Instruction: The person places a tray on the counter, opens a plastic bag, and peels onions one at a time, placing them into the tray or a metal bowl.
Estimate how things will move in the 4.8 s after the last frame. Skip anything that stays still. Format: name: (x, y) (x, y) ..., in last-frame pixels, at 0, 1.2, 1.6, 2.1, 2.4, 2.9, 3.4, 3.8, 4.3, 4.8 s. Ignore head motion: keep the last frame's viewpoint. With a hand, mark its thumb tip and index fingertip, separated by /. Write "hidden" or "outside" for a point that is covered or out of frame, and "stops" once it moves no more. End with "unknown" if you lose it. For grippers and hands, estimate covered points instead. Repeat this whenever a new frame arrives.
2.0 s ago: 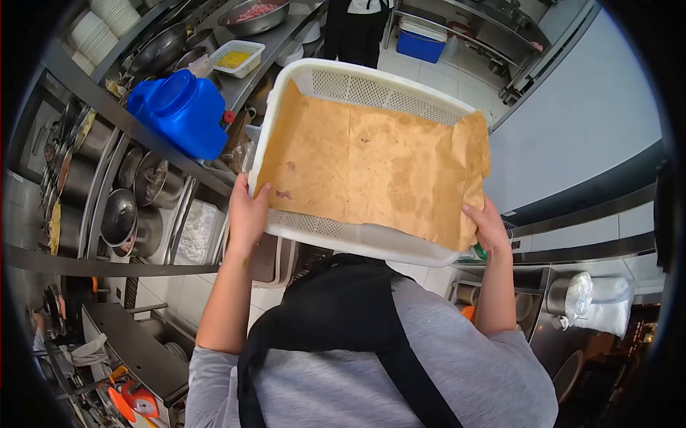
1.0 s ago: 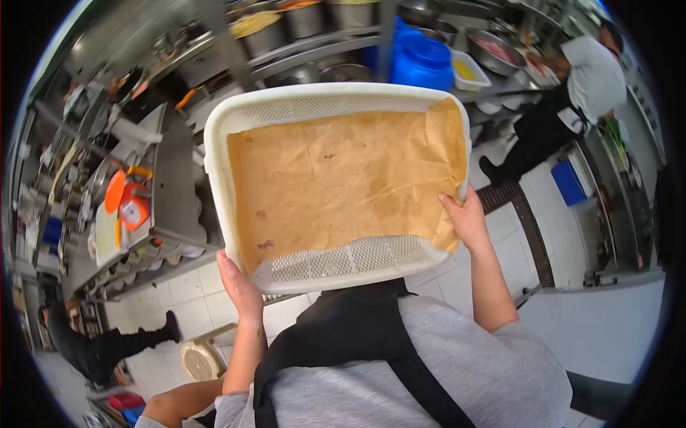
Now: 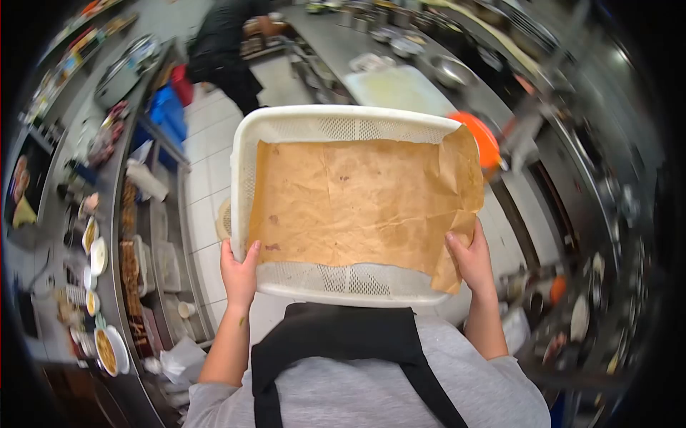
white plastic tray lined with brown paper: (354, 203) (161, 182) (148, 167) (135, 157) (124, 169) (124, 182) (123, 186) (121, 185) (123, 184) (109, 163)
left hand: (255, 238)/(247, 234) (113, 233)/(117, 234) (110, 205)/(113, 207) (105, 186)/(107, 189) (97, 194)/(99, 199) (95, 183)/(88, 192) (105, 171)/(99, 182) (101, 171)/(96, 182) (99, 178)/(96, 190) (96, 135)/(94, 135)
right hand: (448, 231)/(457, 211) (170, 139)/(181, 121) (155, 122)/(163, 109) (137, 108)/(141, 107) (126, 117)/(131, 119) (124, 119)/(127, 124) (124, 105)/(126, 110) (124, 107)/(125, 113) (130, 99)/(134, 102) (102, 130)/(100, 131)

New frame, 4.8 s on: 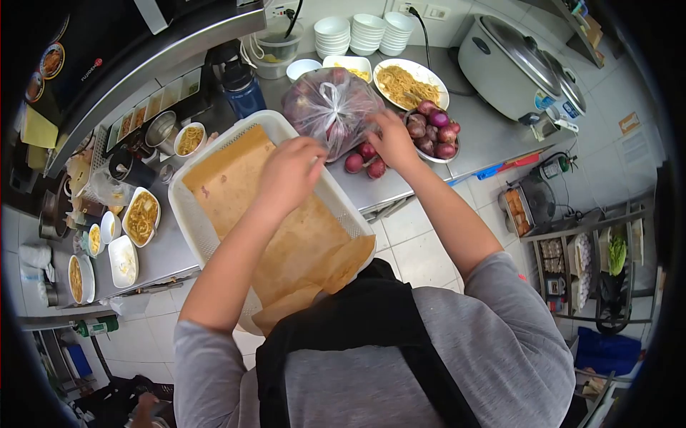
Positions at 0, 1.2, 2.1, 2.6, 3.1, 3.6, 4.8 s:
red onion with dark top: hidden hidden hidden hidden (374, 112) (382, 101) (441, 206)
small glossy red onion: (375, 168) (375, 168) (375, 168) (403, 178) (377, 171) (387, 172) hidden
left hand: (318, 161)/(320, 149) (349, 95)/(354, 78) (329, 77)/(338, 67) (359, 125)/(363, 109) (364, 126)/(366, 103) (363, 122)/(362, 90) (420, 183)/(424, 181)
right hand: (365, 132)/(364, 123) (352, 103)/(358, 93) (374, 112)/(368, 103) (377, 131)/(382, 111) (377, 180)/(382, 160) (391, 181)/(401, 159) (459, 201)/(432, 182)

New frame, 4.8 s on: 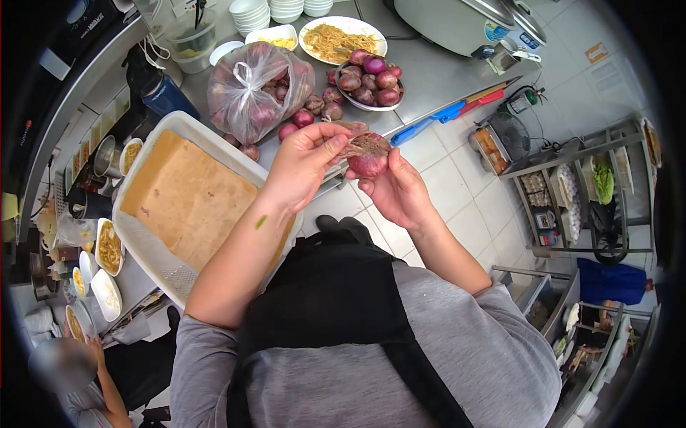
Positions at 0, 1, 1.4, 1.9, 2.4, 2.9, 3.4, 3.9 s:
red onion with dark top: (368, 156) (357, 150) (246, 196) hidden hidden hidden (437, 138) (437, 138)
brownish red onion: hidden hidden hidden hidden (283, 76) (250, 183) (440, 135) (440, 135)
small pinkish red onion: hidden hidden hidden hidden hidden hidden (255, 126) (464, 164)
left hand: (342, 136)/(348, 133) (345, 145)/(341, 111) (262, 187)/(244, 150) (260, 175)/(236, 152) (233, 143)/(218, 126) (260, 185)/(258, 169) (236, 121)/(236, 114) (155, 223)/(126, 212)
right hand: (397, 146)/(362, 132) (379, 113)/(353, 116) (299, 136)/(280, 125) (264, 98)/(272, 89) (275, 91)/(280, 60) (274, 89)/(269, 80) (288, 96)/(280, 73) (277, 154)/(282, 135)

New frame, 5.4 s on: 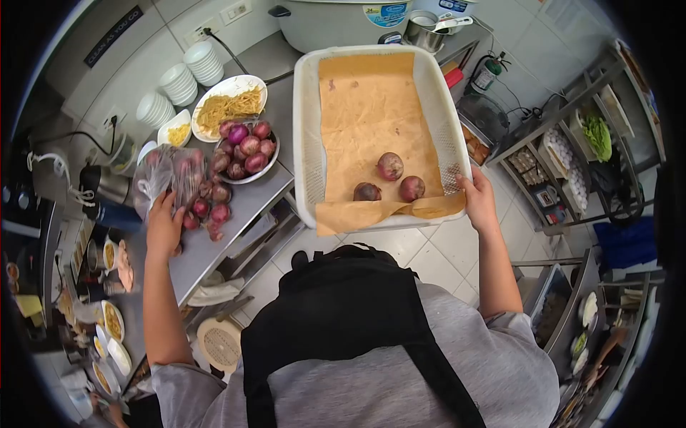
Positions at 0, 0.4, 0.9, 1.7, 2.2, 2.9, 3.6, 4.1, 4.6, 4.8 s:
white plastic tray lined with brown paper: (379, 137) (352, 118) (339, 117) (335, 114) (333, 112) (327, 109) stops
small brownish onion: (163, 250) (163, 250) (163, 250) (163, 250) (163, 250) (165, 256) (203, 231) (200, 237) stops
left hand: (178, 206)/(172, 189) (166, 205)/(171, 198) (166, 228)/(166, 204) (197, 137)/(204, 138) (136, 170)/(134, 165) (181, 252)/(157, 241) (207, 238)/(204, 224) (175, 231)/(160, 213) (169, 224)/(151, 203) (166, 216)/(149, 194)
right hand: (459, 172)/(455, 161) (424, 130)/(419, 128) (409, 121)/(408, 117) (404, 121)/(403, 117) (404, 128)/(404, 125) (400, 120)/(399, 121) (194, 183)/(184, 178) (172, 218)/(164, 209) (176, 210)/(160, 194) (171, 207)/(154, 194)

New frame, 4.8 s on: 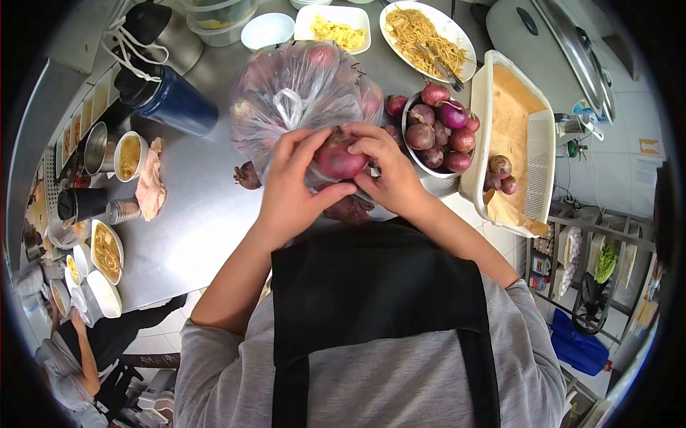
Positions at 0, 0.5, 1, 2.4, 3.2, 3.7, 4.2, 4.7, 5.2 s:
large red onion: (339, 156) (327, 162) (334, 150) (519, 155) (495, 113) (500, 93) stops
left hand: (345, 183)/(323, 126) (341, 172)/(331, 136) (315, 144)/(317, 131) (337, 128)/(343, 125) (325, 140)/(331, 124) (325, 133)/(327, 129) (322, 135)/(323, 132) (328, 139)/(330, 131) (325, 133)/(328, 124)
right hand: (354, 169)/(351, 140) (349, 134)/(350, 128) (329, 166)/(329, 118) (537, 146)/(510, 141) (494, 119)/(496, 100) (495, 133)/(505, 118) (500, 113)/(507, 112) (535, 105)/(528, 97) (509, 120)/(509, 102)

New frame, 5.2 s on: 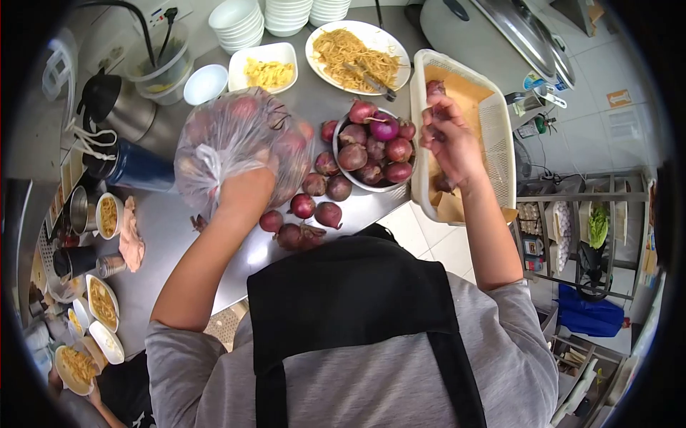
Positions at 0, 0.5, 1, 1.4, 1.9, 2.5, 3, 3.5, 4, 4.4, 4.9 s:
clear plastic bag of onions: (243, 150) (237, 150) (236, 158) (237, 154) (235, 158) (226, 151) stops
oval red onion with loose skin: hidden hidden hidden hidden hidden (226, 151) (243, 156) (257, 169) (289, 175) (286, 161) (209, 154)
left hand: (262, 174)/(264, 164) (250, 188)/(256, 172) (260, 148)/(263, 136) (166, 91)/(185, 97) (175, 132)/(182, 118) (219, 169)/(203, 149) (249, 166)/(231, 135) (244, 162)/(246, 148) (275, 183)/(276, 165) (285, 171)/(270, 147) (199, 157)/(197, 141)
right hand: (434, 118)/(430, 100) (275, 178)/(277, 162) (279, 144)/(284, 120) (292, 166)/(288, 129) (251, 158)/(236, 148) (236, 169)/(227, 138) (244, 173)/(241, 132) (255, 191)/(255, 153) (290, 200)/(276, 161) (297, 168)/(290, 151) (250, 150)/(245, 143)

